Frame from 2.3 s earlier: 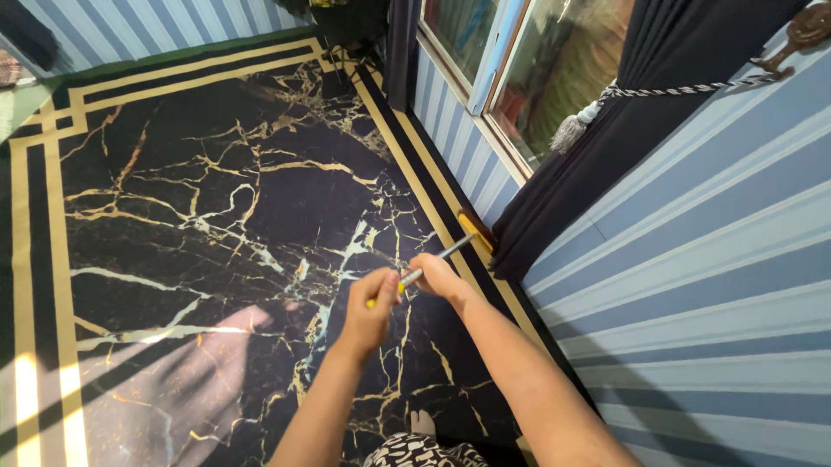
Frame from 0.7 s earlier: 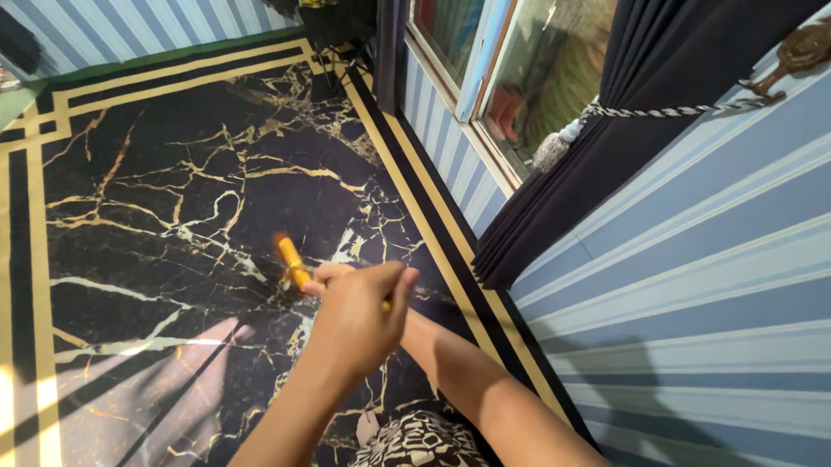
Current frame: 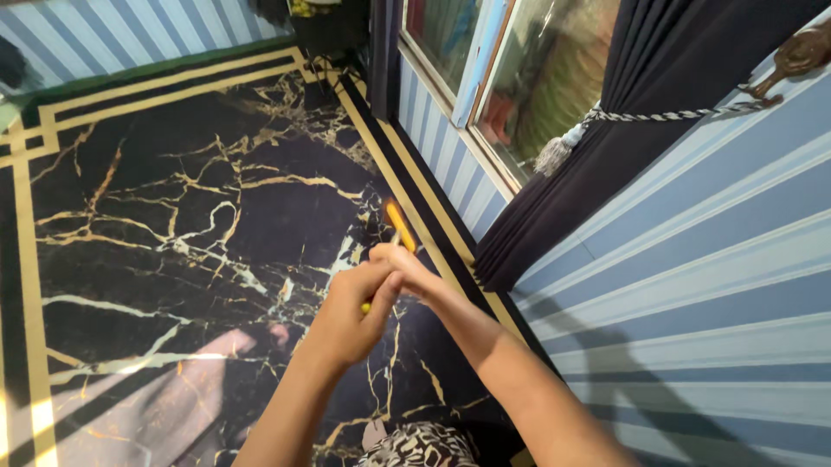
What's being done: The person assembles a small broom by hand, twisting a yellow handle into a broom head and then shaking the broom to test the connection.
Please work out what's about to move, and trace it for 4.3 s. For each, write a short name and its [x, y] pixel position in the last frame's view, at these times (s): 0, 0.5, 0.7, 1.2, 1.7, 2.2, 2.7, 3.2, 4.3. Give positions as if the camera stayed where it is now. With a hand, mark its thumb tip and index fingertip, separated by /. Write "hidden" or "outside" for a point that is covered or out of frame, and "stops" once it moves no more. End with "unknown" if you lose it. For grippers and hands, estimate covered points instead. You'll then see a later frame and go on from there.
yellow broom with gray shaft: [395, 240] [365, 272] [273, 308] [340, 220] [313, 261] [352, 199] [318, 214] [351, 165] [303, 140]
left hand: [394, 280]/[394, 289] [333, 270]/[327, 291] [359, 254]/[349, 276] [335, 230]/[331, 251] [308, 217]/[296, 237] [359, 160]/[349, 183] [294, 163]/[286, 189] [369, 109]/[359, 136] [307, 62]/[305, 92]
right hand: [374, 254]/[372, 263] [331, 294]/[332, 295] [297, 272]/[303, 290] [332, 254]/[337, 260] [286, 272]/[288, 259] [335, 215]/[339, 222] [291, 243]/[286, 240] [336, 161]/[321, 167] [313, 161]/[318, 166]

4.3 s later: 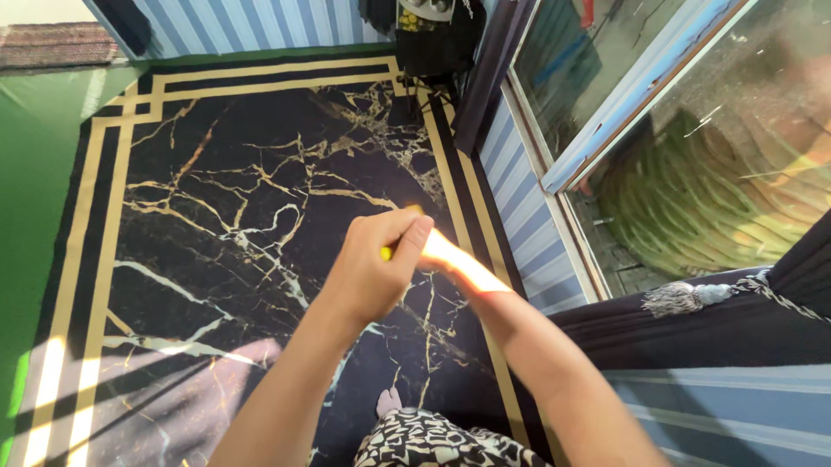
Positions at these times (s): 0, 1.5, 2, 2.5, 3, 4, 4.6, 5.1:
yellow broom with gray shaft: [388, 250] [372, 186] [391, 147] [364, 148] [377, 110] [379, 71] [357, 79] [371, 44]
left hand: [423, 222]/[409, 247] [378, 159]/[369, 178] [380, 104]/[379, 133] [357, 98]/[348, 122] [412, 41]/[403, 71] outside/[396, 24] [363, 17]/[353, 39] outside
right hand: [390, 246]/[393, 249] [319, 223]/[316, 218] [370, 186]/[375, 184] [328, 171]/[321, 180] [373, 133]/[378, 140] [373, 98]/[367, 105] [335, 115]/[331, 119] [372, 80]/[369, 82]

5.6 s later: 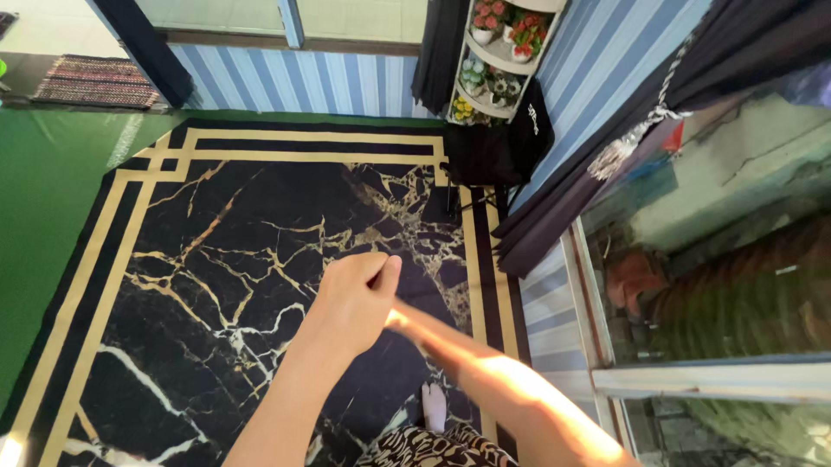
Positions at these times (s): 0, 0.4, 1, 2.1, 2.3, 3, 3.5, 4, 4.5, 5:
yellow broom with gray shaft: [375, 280] [325, 249] [349, 223] [308, 188] [299, 155] [292, 137] [288, 86] [282, 65] [313, 85] [273, 39]
left hand: [395, 266]/[378, 285] [435, 214]/[416, 234] [413, 213]/[403, 231] [319, 140]/[318, 160] [328, 110]/[317, 132] [295, 92]/[294, 106] [245, 7]/[252, 35] outside/[281, 17] [267, 13]/[272, 36] outside
right hand: [344, 302]/[344, 294] [350, 265]/[345, 255] [342, 251]/[349, 254] [301, 220]/[301, 224] [275, 174]/[277, 177] [275, 158]/[271, 165] [302, 125]/[310, 121] [262, 117]/[251, 107] [317, 121]/[322, 120] [254, 74]/[251, 72]

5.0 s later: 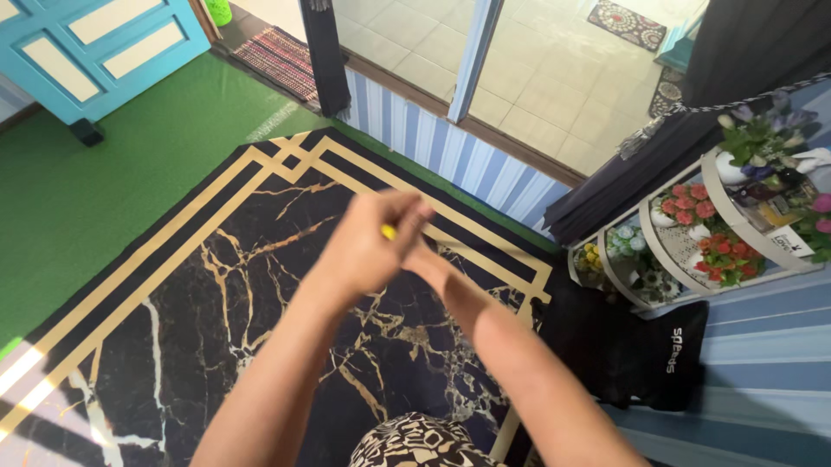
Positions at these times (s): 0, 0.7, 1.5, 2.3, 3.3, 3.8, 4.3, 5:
yellow broom with gray shaft: [391, 233] [366, 228] [391, 218] [433, 182] [428, 126] [391, 64] [392, 113] [338, 34]
left hand: [424, 208]/[414, 226] [453, 231]/[445, 244] [378, 168]/[370, 192] [392, 126]/[380, 143] [406, 39]/[404, 56] [418, 7]/[414, 28] [380, 23]/[376, 45] outside
right hand: [361, 228]/[362, 220] [376, 232]/[370, 237] [373, 228]/[374, 226] [414, 197]/[414, 198] [422, 145]/[413, 151] [371, 80]/[367, 77] [380, 144]/[381, 144] [337, 82]/[338, 81]

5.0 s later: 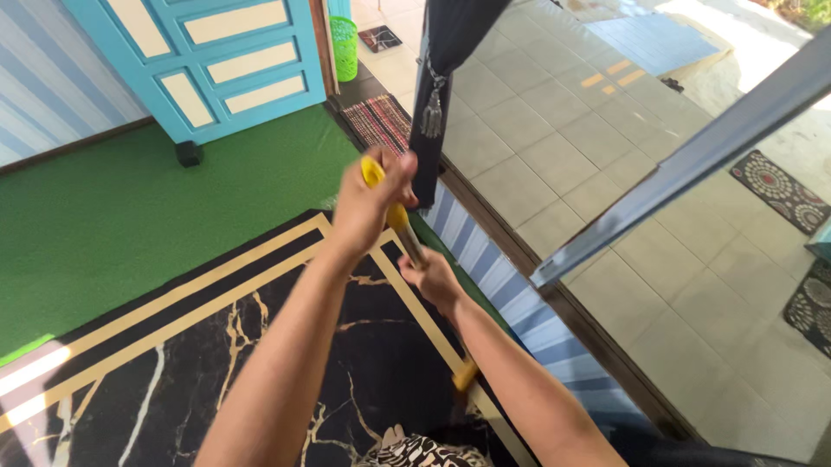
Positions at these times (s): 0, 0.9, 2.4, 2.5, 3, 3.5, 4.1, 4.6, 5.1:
yellow broom with gray shaft: [417, 258] [368, 199] [307, 201] [310, 195] [309, 212] [286, 186] [302, 203] [221, 234] [286, 232]
left hand: [409, 161]/[397, 180] [364, 94]/[362, 137] [341, 175]/[337, 190] [326, 158]/[324, 173] [306, 121]/[306, 147] [286, 103]/[271, 130] [303, 166]/[295, 183] [112, 116]/[154, 158] [286, 177]/[290, 207]
right hand: [404, 271]/[406, 271] [355, 221]/[352, 219] [298, 216]/[298, 216] [284, 200]/[285, 200] [289, 222]/[296, 230] [272, 194]/[269, 195] [283, 213]/[279, 212] [218, 266]/[240, 268] [255, 238]/[267, 239]

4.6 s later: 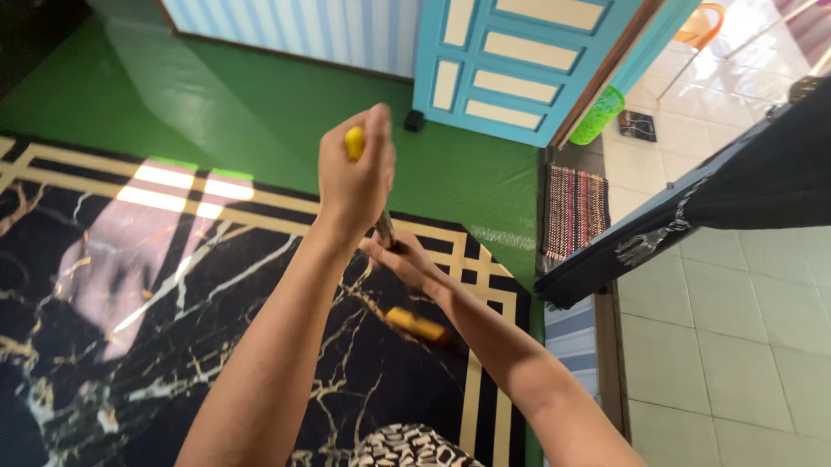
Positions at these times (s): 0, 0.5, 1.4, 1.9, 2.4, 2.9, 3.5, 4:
yellow broom with gray shaft: [386, 236] [431, 267] [472, 257] [460, 223] [506, 220] [479, 192] [469, 182] [440, 187]
left hand: [389, 118]/[390, 162] [469, 236]/[451, 258] [501, 225]/[486, 244] [467, 126]/[446, 156] [526, 195]/[507, 205] [514, 88]/[498, 113] [486, 140]/[474, 160] [460, 133]/[444, 156]
right hand: [365, 247]/[377, 259] [406, 245]/[413, 253] [460, 253]/[458, 262] [454, 236]/[454, 244] [488, 218]/[490, 223] [455, 209]/[459, 226] [448, 182]/[454, 201] [430, 189]/[426, 198]

